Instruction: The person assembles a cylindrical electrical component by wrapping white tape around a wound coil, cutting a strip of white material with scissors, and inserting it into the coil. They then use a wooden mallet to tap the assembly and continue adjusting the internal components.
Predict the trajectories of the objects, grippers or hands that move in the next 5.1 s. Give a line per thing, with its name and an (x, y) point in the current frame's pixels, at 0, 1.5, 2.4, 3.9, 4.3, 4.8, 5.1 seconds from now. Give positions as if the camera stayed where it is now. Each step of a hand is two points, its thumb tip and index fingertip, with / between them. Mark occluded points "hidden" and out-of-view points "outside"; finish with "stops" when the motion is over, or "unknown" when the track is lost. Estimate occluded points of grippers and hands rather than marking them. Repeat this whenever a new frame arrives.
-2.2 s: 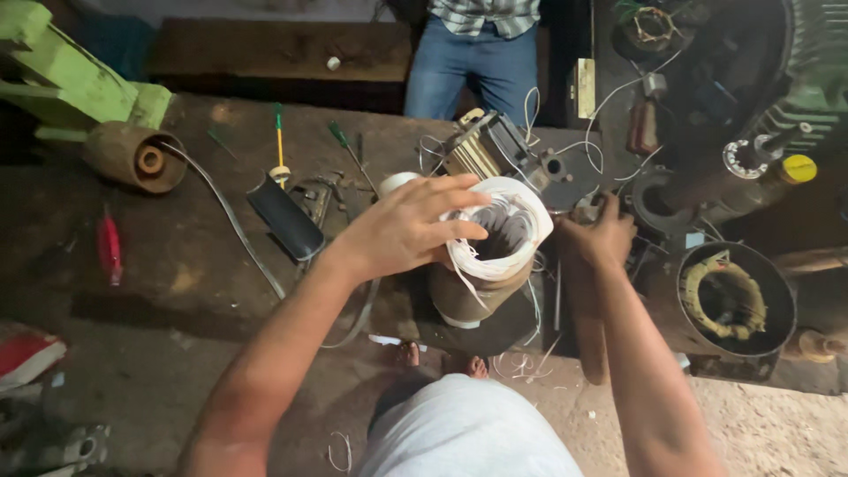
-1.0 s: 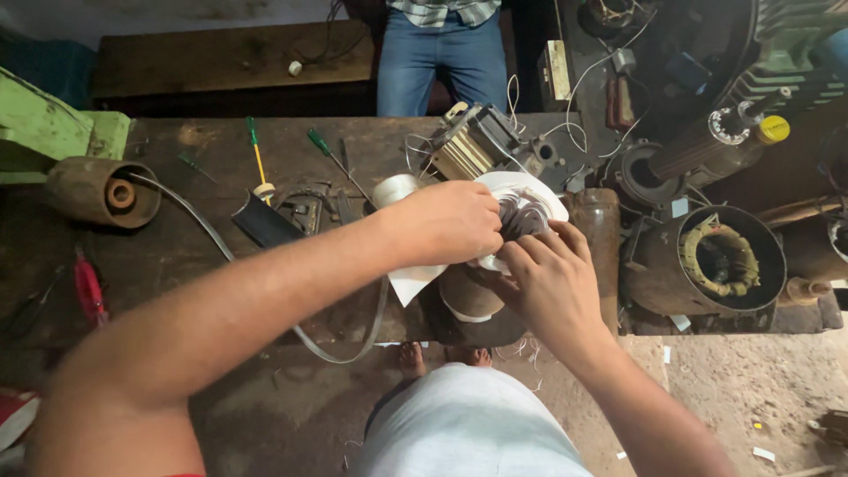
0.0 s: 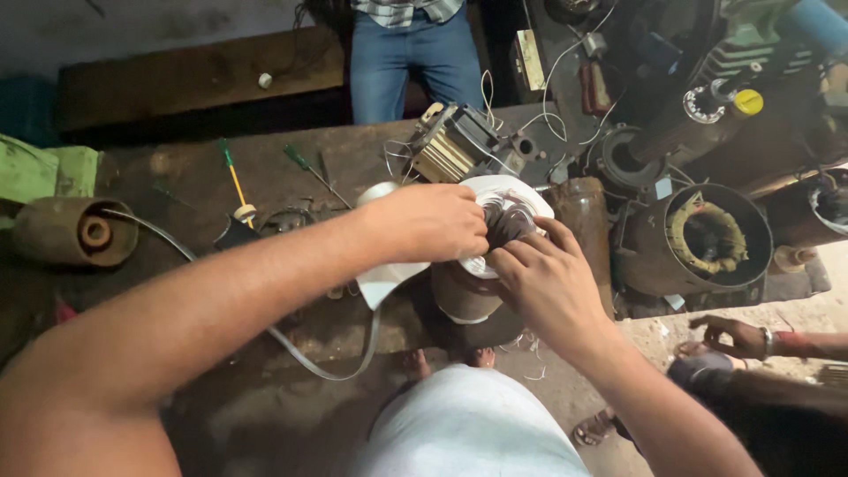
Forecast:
cylindrical motor stator with white windings: (488, 252) (494, 242) (477, 240) (479, 240) (483, 239) (485, 237) (492, 234)
white insulating paper strip: (391, 280) (433, 262) (468, 273) (485, 281) (489, 278) (508, 264) (518, 257)
left hand: (463, 249)/(459, 248) (406, 206)/(431, 167) (444, 243)/(448, 230) (462, 259)/(456, 247) (466, 260)/(464, 249) (480, 271)/(479, 247) (496, 257)/(486, 249)
right hand: (486, 281)/(498, 262) (496, 318)/(523, 275) (484, 303)/(478, 274) (496, 302)/(488, 275) (503, 303)/(489, 268) (523, 273)/(516, 258) (537, 268)/(530, 254)

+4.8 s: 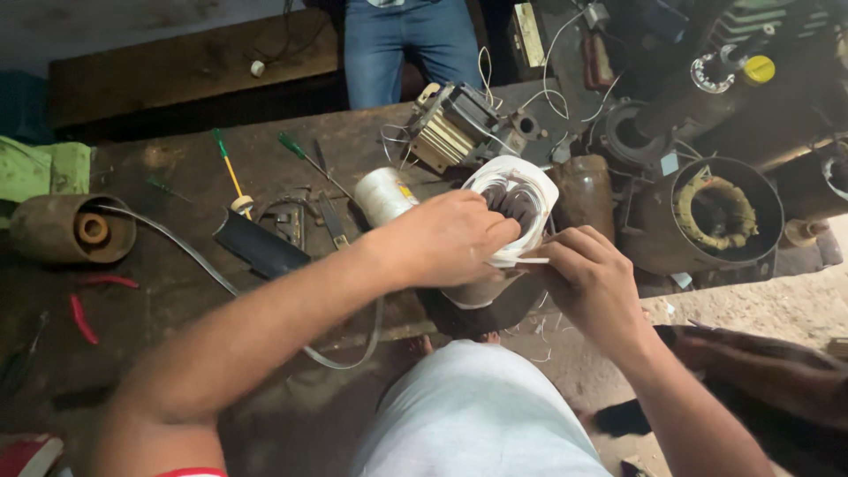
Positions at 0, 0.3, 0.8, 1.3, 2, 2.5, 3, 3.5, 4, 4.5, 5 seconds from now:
cylindrical motor stator with white windings: (496, 233) (502, 229) (512, 230) (521, 223) (519, 229) (512, 230) (513, 230) (515, 234) (520, 235) (516, 228) (514, 219)
white insulating paper strip: (522, 261) (531, 252) (538, 249) (540, 246) (538, 249) (539, 240) (540, 235) (544, 242) (546, 240) (543, 243) (543, 225)
left hand: (493, 269)/(491, 244) (508, 253)/(497, 245) (507, 258)/(505, 241) (521, 249)/(518, 234) (522, 253)/(518, 234) (530, 248)/(514, 232) (527, 239)/(518, 228) (532, 243)/(522, 236) (526, 244)/(523, 234) (525, 241)/(515, 241) (525, 243)/(514, 241)
right hand: (537, 268)/(530, 254) (551, 262)/(544, 249) (556, 263)/(552, 245) (559, 257)/(546, 237) (559, 257)/(539, 235) (557, 249)/(547, 234) (565, 248)/(544, 231) (562, 253)/(548, 238) (556, 248)/(552, 231) (550, 242)/(524, 201) (553, 245)/(533, 206)

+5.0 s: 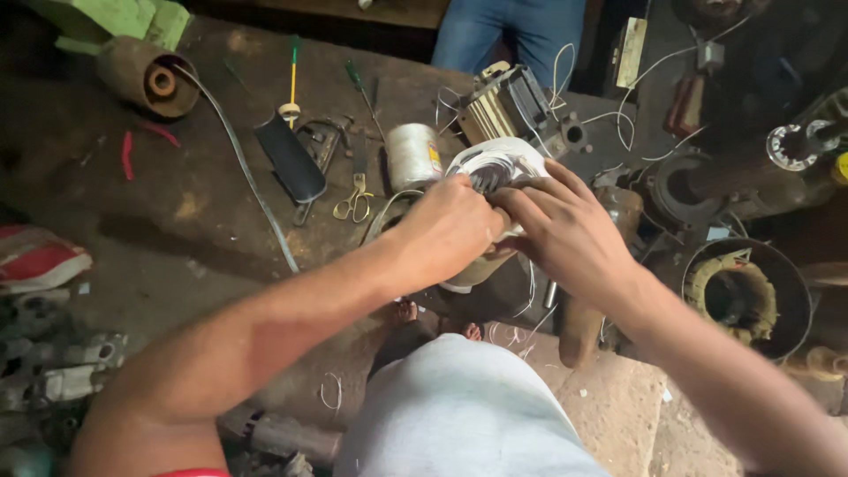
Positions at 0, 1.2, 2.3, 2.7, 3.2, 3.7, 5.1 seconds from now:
white insulating paper strip: (510, 231) (510, 249) (513, 248) (508, 252) (511, 252) (513, 242) hidden
left hand: (491, 244)/(482, 238) (496, 241)/(493, 233) (494, 238)/(492, 234) (495, 238)/(495, 231) (489, 243)/(487, 234) (489, 240)/(490, 232) (407, 231)/(419, 228)
right hand: (511, 255)/(501, 203) (521, 258)/(514, 244) (524, 266)/(514, 243) (514, 265)/(510, 245) (525, 268)/(515, 247) (519, 281)/(535, 242) (459, 255)/(482, 232)

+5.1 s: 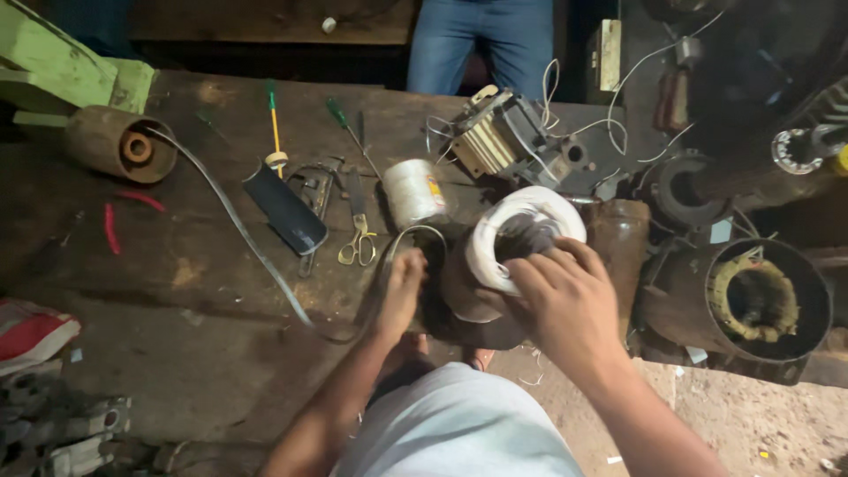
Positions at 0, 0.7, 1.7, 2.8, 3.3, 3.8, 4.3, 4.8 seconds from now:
cylindrical motor stator with white windings: (510, 254) (565, 326) (394, 297) (453, 305) (443, 303) (431, 298) (450, 300) (423, 313)
tapered wooden mallet: (615, 265) (615, 265) (615, 265) (615, 265) (615, 265) (615, 265) (620, 271) (779, 316)
left hand: (413, 257)/(421, 248) (470, 259)/(469, 286) (363, 319)/(357, 302) (438, 347)/(436, 300) (373, 292)/(414, 241) (382, 270)/(431, 237) (360, 327)/(389, 266) (426, 371)/(389, 252)
right hand: (490, 294)/(511, 269) (645, 375)/(657, 384) (480, 277)/(486, 279) (492, 347)/(502, 261) (589, 315)/(545, 230) (526, 308)/(497, 233) (586, 293)/(660, 283) (627, 387)/(714, 331)

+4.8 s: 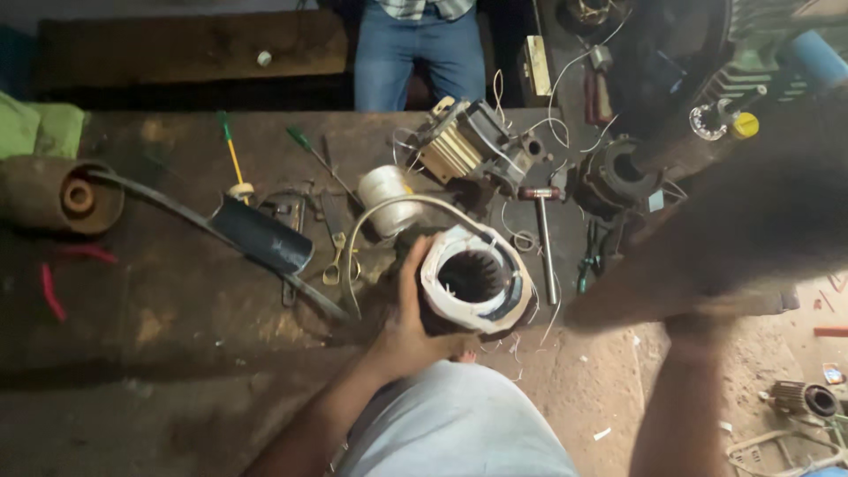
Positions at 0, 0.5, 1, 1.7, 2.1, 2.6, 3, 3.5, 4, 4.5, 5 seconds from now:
cylindrical motor stator with white windings: (470, 284) (456, 284) (445, 281) (457, 279) (482, 268) stops
tapered wooden mallet: (735, 232) (614, 219) (542, 284) (671, 230) (672, 123) (637, 196) (625, 184) stops
flat grey power cable: (318, 299) (318, 299) (318, 299) (318, 299) (318, 299) (318, 299) (345, 298) (334, 284) (260, 344) (268, 321) (234, 149)
left hand: (475, 343)/(418, 241) (491, 339)/(427, 236) (490, 332)/(426, 233) (483, 340)/(414, 239) (451, 358)/(391, 289) (367, 332)/(348, 320) (365, 310)/(339, 299) (328, 270)/(313, 266) (245, 291)/(260, 292) (242, 285)/(262, 280) (150, 183)/(186, 151)
right hand: (645, 315)/(688, 261) (522, 304)/(561, 202) (572, 381)/(577, 278) (501, 322)/(551, 245) (643, 215)/(710, 111) (607, 234)/(590, 190) (593, 203)/(569, 185) (617, 234)/(608, 179) (404, 388)/(372, 376) (375, 380)/(353, 356) (378, 383)/(369, 370)

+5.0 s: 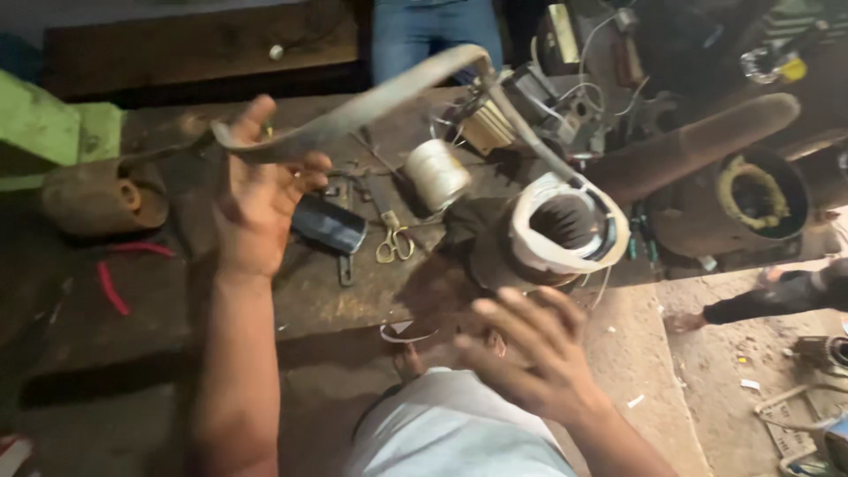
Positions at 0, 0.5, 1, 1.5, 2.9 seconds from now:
cylindrical motor stator with white windings: (550, 236) (555, 238) (581, 225) (570, 233) (540, 230)
flat grey power cable: (318, 133) (399, 275) stops
left hand: (256, 169)/(279, 136) (509, 196)/(523, 166) (547, 208)/(531, 174) (560, 254)/(572, 242) (461, 318)/(447, 306)
right hand: (484, 352)/(479, 338) (684, 228)/(647, 161) (712, 197)/(647, 139) (612, 246)/(595, 224) (621, 287)/(616, 257)

